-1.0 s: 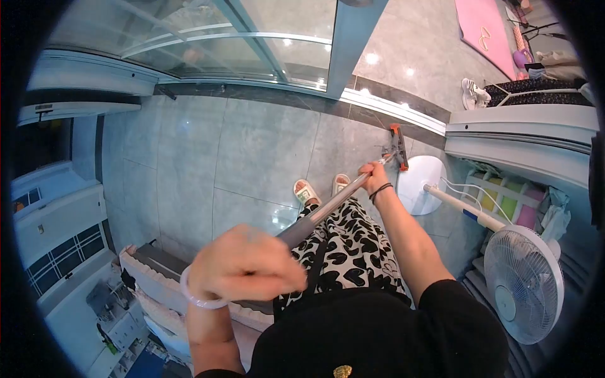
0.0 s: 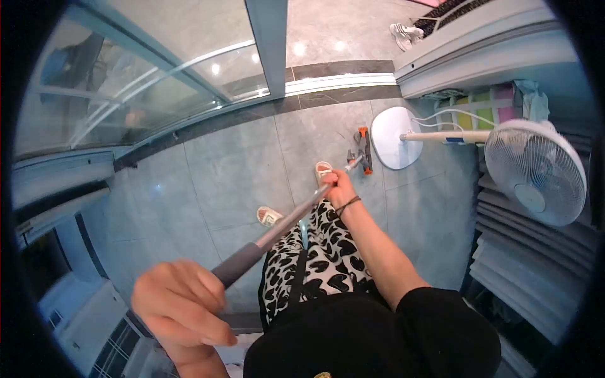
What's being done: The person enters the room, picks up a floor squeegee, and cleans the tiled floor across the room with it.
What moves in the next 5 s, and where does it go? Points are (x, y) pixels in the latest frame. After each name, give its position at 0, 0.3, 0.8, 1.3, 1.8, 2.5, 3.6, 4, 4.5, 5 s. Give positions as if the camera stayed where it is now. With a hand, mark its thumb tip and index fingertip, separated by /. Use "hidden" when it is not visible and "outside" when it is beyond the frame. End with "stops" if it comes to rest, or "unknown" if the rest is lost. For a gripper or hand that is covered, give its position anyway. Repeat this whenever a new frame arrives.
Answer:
long-handled gray and orange floor squeegee: (312, 201) (337, 183) (344, 84) (234, 173) (124, 287) (91, 301) (70, 294) (70, 299) (76, 301) (86, 303)
left hand: (214, 340)/(219, 337) (302, 256)/(309, 253) (343, 24)/(338, 27) (115, 296)/(117, 288) unknown
right hand: (331, 168)/(335, 175) (348, 170)/(352, 176) (348, 97)/(351, 102) (261, 155)/(258, 155) (150, 249)/(152, 249) (141, 283)/(146, 284) (140, 237)/(140, 238) (121, 234)/(122, 235) (146, 275)/(148, 276) (152, 274)/(155, 274)

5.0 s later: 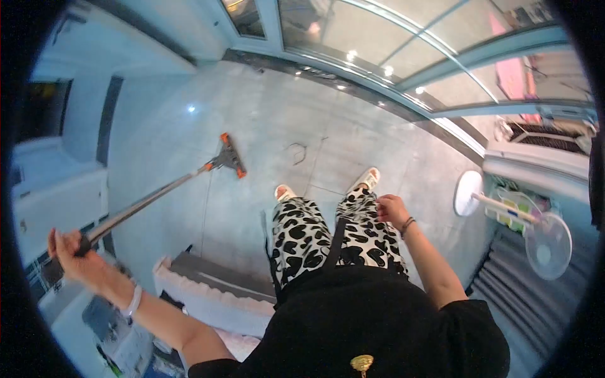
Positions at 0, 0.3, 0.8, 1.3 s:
long-handled gray and orange floor squeegee: (163, 191) (139, 204) (60, 252) (35, 172)
right hand: (379, 200)/(377, 202) (368, 185)/(365, 186) (210, 189)/(214, 188) (76, 166)/(81, 160)

